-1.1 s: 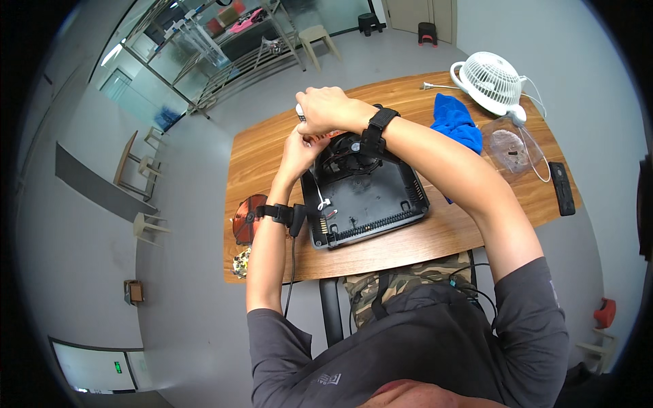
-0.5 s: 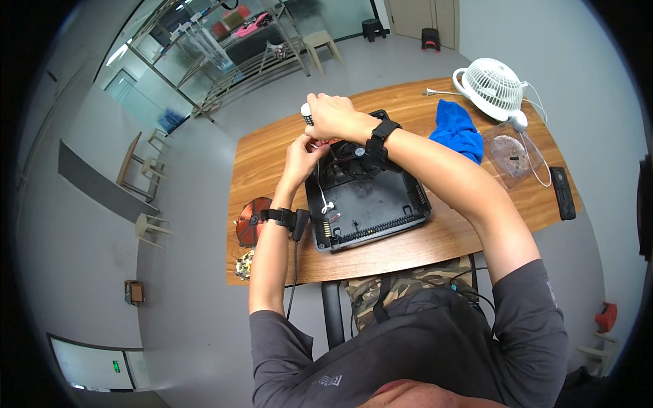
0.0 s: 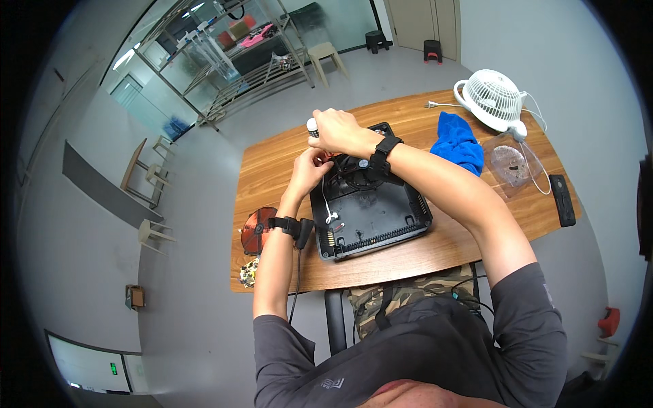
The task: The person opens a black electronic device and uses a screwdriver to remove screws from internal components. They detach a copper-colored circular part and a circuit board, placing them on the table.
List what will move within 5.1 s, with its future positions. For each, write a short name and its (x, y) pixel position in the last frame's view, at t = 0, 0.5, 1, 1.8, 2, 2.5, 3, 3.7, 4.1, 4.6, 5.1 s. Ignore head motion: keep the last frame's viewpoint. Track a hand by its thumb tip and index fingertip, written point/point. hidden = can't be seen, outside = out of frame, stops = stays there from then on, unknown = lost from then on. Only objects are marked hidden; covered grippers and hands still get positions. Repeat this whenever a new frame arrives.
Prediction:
red and white screwdriver: (319, 143) (321, 135) (346, 130) (424, 147) (426, 162) (427, 173) (427, 175) (432, 195) stops
black cooling fan with bracket: (362, 165) (362, 165) (362, 165) (362, 165) (362, 165) (362, 165) (362, 165) (364, 164) (363, 162) (355, 163) (320, 157)
left hand: (331, 163)/(326, 157) (335, 172)/(336, 167) (338, 171)/(338, 168) (291, 216)/(289, 215) (293, 219)/(291, 216) (297, 225)/(293, 218) (294, 214)/(289, 209) (339, 176)/(337, 166) (347, 175)/(345, 164) (338, 173)/(336, 163) (306, 169)/(302, 157)
right hand: (315, 139)/(321, 126) (315, 132)/(324, 121) (335, 119)/(348, 114) (409, 126)/(424, 122) (411, 145)/(425, 140) (413, 156)/(426, 151) (412, 154)/(425, 149) (380, 162)/(382, 150) (380, 165)/(378, 153) (372, 161)/(369, 148) (342, 154)/(340, 141)

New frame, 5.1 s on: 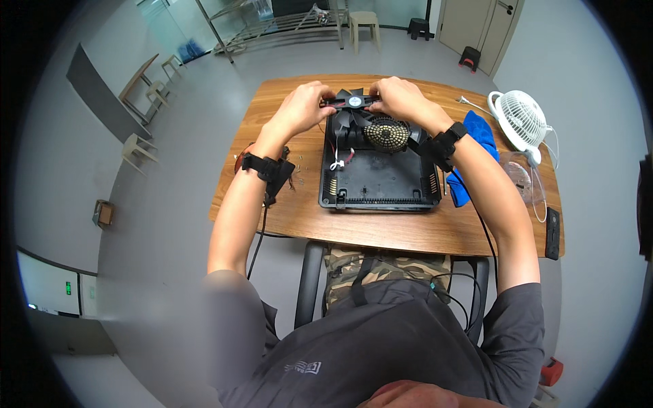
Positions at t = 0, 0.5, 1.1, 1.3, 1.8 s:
black cooling fan with bracket: (354, 102) (299, 97) (305, 128) (306, 131) (305, 134)
left hand: (332, 111)/(331, 97) (279, 106)/(279, 94) (285, 133)/(287, 124) (285, 136)/(289, 127) (286, 139)/(289, 128)
right hand: (372, 109)/(374, 96) (315, 105)/(322, 91) (323, 125)/(322, 121) (323, 128)/(323, 124) (319, 128)/(320, 127)

